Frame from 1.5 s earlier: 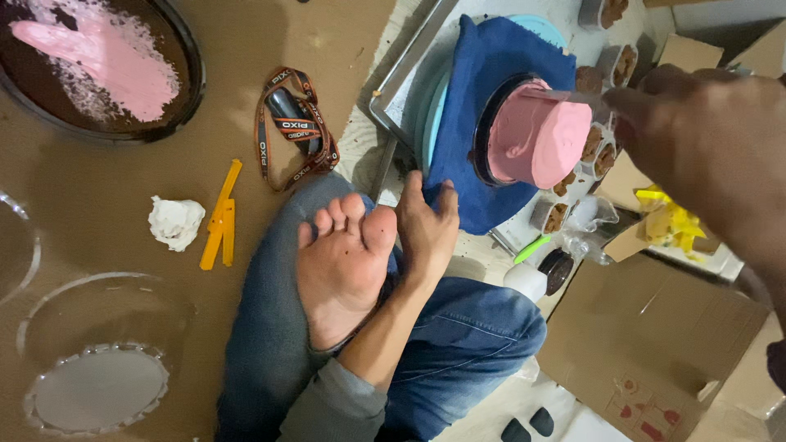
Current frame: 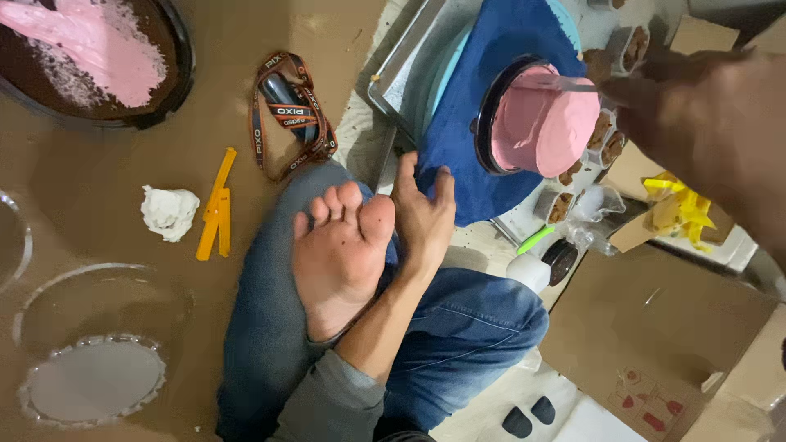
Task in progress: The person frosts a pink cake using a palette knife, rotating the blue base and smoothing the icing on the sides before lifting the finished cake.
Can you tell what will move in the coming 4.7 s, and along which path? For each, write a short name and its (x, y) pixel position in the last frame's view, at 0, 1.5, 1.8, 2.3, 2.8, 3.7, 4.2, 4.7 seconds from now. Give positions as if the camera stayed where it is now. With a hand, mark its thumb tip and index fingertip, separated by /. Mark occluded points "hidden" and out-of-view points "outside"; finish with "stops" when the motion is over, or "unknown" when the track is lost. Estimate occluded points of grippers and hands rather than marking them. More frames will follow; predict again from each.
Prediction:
palette knife with green handle: (587, 86) (575, 109) (569, 119) (581, 85) (586, 82) (566, 118) (568, 112) (564, 122)
left hand: (441, 170)/(428, 157) (438, 155)/(407, 132) (442, 165)/(424, 153) (438, 160)/(419, 146) (436, 158)/(416, 140) (439, 164)/(427, 144) (438, 151)/(416, 125) (438, 151)/(407, 119)
right hand: (618, 99)/(604, 91) (606, 129)/(597, 115) (602, 146)/(605, 136) (612, 102)/(604, 86) (620, 101)/(596, 82) (601, 117)/(588, 118) (601, 133)/(597, 122) (614, 137)/(607, 142)

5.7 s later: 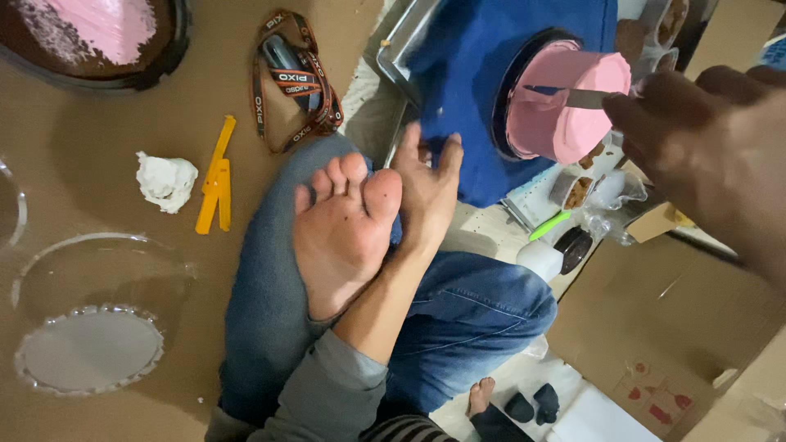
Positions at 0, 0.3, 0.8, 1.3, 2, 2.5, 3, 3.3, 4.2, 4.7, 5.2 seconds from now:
palette knife with green handle: (594, 99) (594, 101) (594, 98) (595, 98) (596, 94) (588, 107) (601, 84) (594, 93) (592, 101) (588, 108) (593, 86)
left hand: (451, 134)/(444, 133) (453, 139)/(434, 118) (457, 134)/(422, 93) (452, 141)/(439, 123) (450, 135)/(428, 106) (450, 129)/(426, 104) (452, 142)/(444, 126) (457, 136)/(431, 99) (451, 130)/(431, 96) (452, 124)/(433, 94) (450, 143)/(439, 117)
right hand: (629, 126)/(630, 109) (644, 116)/(633, 107) (641, 131)/(629, 108) (626, 122)/(629, 107) (637, 120)/(628, 102) (640, 129)/(623, 118) (650, 107)/(642, 101) (635, 123)/(624, 101) (636, 124)/(624, 109) (622, 129)/(619, 114) (639, 84)/(575, 75)

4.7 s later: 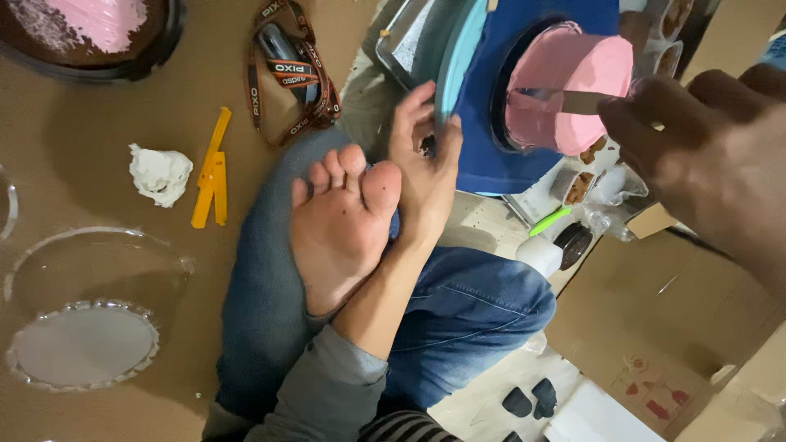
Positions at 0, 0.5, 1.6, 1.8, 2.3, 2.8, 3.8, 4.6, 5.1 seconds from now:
palette knife with green handle: (589, 103) (595, 81) (584, 108) (581, 111) (591, 80) (589, 89) (589, 102) (575, 192) (647, 305)
turquoise turntable covered with blue cloth: (504, 81) (504, 81) (505, 80) (504, 80) (505, 78) (505, 79) (507, 77) (509, 88) (503, 113)
left hand: (453, 119)/(433, 89) (451, 138)/(440, 113) (449, 129)/(428, 99) (451, 121)/(422, 88) (452, 132)/(441, 111) (452, 120)/(424, 84) (452, 136)/(430, 92) (446, 96)/(420, 61) (418, 99)/(389, 71)
right hand: (623, 125)/(621, 109) (641, 79)/(577, 70) (635, 114)/(630, 126) (637, 126)/(618, 121) (641, 95)/(623, 85) (649, 112)/(631, 109) (640, 124)/(627, 114) (632, 204)/(610, 189) (661, 342)/(660, 312)

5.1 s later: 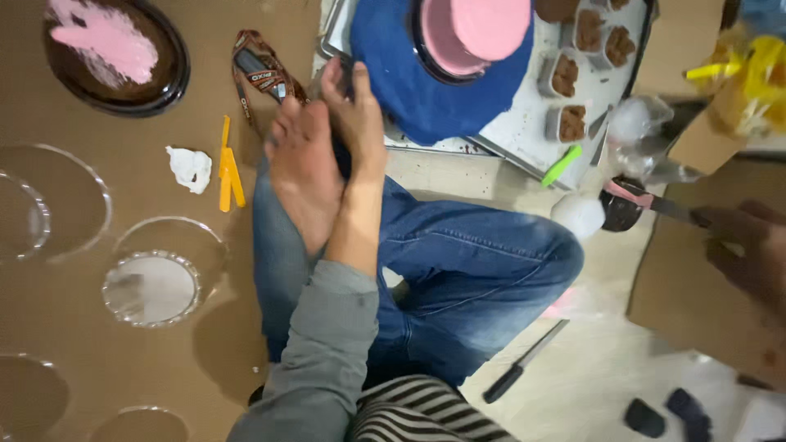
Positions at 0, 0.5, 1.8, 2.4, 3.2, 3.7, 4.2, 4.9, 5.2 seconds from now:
palette knife with green handle: (678, 211) (631, 307) (571, 377) (681, 430) (621, 375) (591, 347) (606, 329) (643, 285) (643, 180)
round pink frosted cake on black base: (472, 27) (442, 8) (449, 35) (449, 35) (449, 35) (449, 35) (449, 35) (449, 35) (471, 35)
turquoise turntable covered with blue cloth: (440, 61) (427, 49) (428, 52) (428, 52) (428, 52) (428, 52) (428, 52) (428, 52) (448, 65)
piping bag of pink icing: (561, 302) (561, 302) (561, 302) (548, 331) (563, 322) (572, 331) (579, 319) (557, 323) (557, 323)
left hand: (356, 65)/(335, 56) (369, 80)/(355, 95) (596, 307)/(608, 296) (523, 326)/(537, 318) (529, 337)/(543, 312) (549, 338)/(552, 332) (538, 327)/(574, 313) (506, 214)/(506, 207) (452, 115)/(438, 103)
right hand: (711, 248)/(695, 213) (617, 325)/(623, 313) (557, 394)/(572, 386) outside (621, 355)/(615, 357) (603, 358)/(604, 355) (634, 422)/(650, 405) (612, 313)/(596, 302) (650, 216)/(664, 188)

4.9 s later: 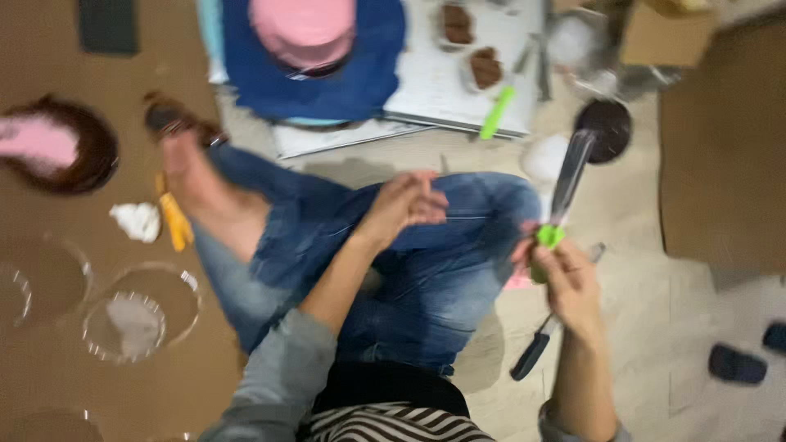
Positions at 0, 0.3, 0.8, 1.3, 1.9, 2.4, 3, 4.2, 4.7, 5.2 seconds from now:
palette knife with green handle: (559, 209) (484, 102) outside outside outside outside outside (274, 6) (271, 25) (419, 106)
round pink frosted cake on black base: (303, 27) (318, 32) (315, 14) (274, 17) (276, 17) (273, 19) (283, 15) (295, 12) (291, 15) (314, 12)
turquoise turntable covered with blue cloth: (307, 61) (324, 65) (310, 43) (279, 53) (281, 61) (277, 58) (284, 55) (290, 55) (285, 59) (305, 52)
left hand: (427, 182)/(433, 176) (340, 108)/(332, 102) (369, 114)/(367, 141) (276, 123)/(279, 117) (284, 116)/(292, 124) (263, 114)/(265, 121) (272, 117)/(264, 123) (266, 115)/(249, 114) (246, 111)/(234, 107) (284, 120)/(271, 113)
right hand: (535, 248)/(519, 242) (505, 135)/(504, 103) (409, 24)/outside outside outside outside outside outside (288, 4)/(279, 15) (463, 97)/(419, 88)

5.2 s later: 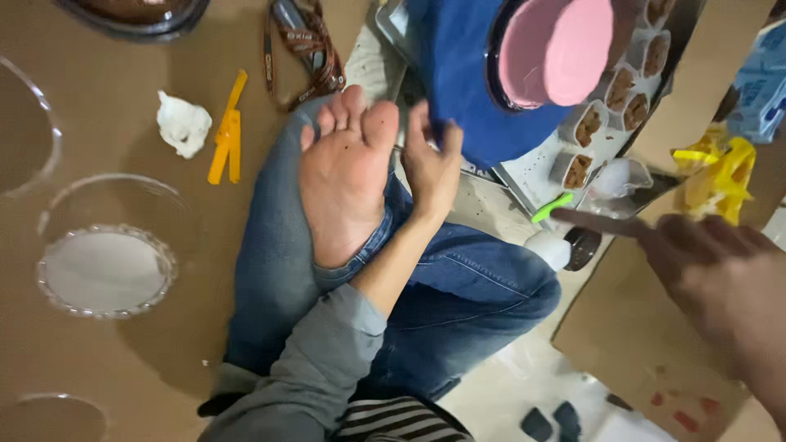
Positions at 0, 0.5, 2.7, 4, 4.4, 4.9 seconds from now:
palette knife with green handle: (614, 226) (589, 279) (540, 381) (533, 95) (528, 93) (526, 92)
round pink frosted cake on black base: (553, 49) (528, 53) (593, 87) outside outside outside
turquoise turntable covered with blue cloth: (501, 66) (491, 77) (567, 114) (476, 20) stops
left hand: (451, 124)/(436, 103) (480, 150)/(465, 156) (555, 304)/(570, 288) (397, 49)/(382, 46) (400, 52)/(382, 48) (403, 54)/(389, 53)
right hand: (669, 255)/(635, 219) (598, 300)/(584, 298) (557, 352)/(570, 340) (522, 105)/(537, 89) (518, 103)/(531, 86) (515, 102)/(531, 86)

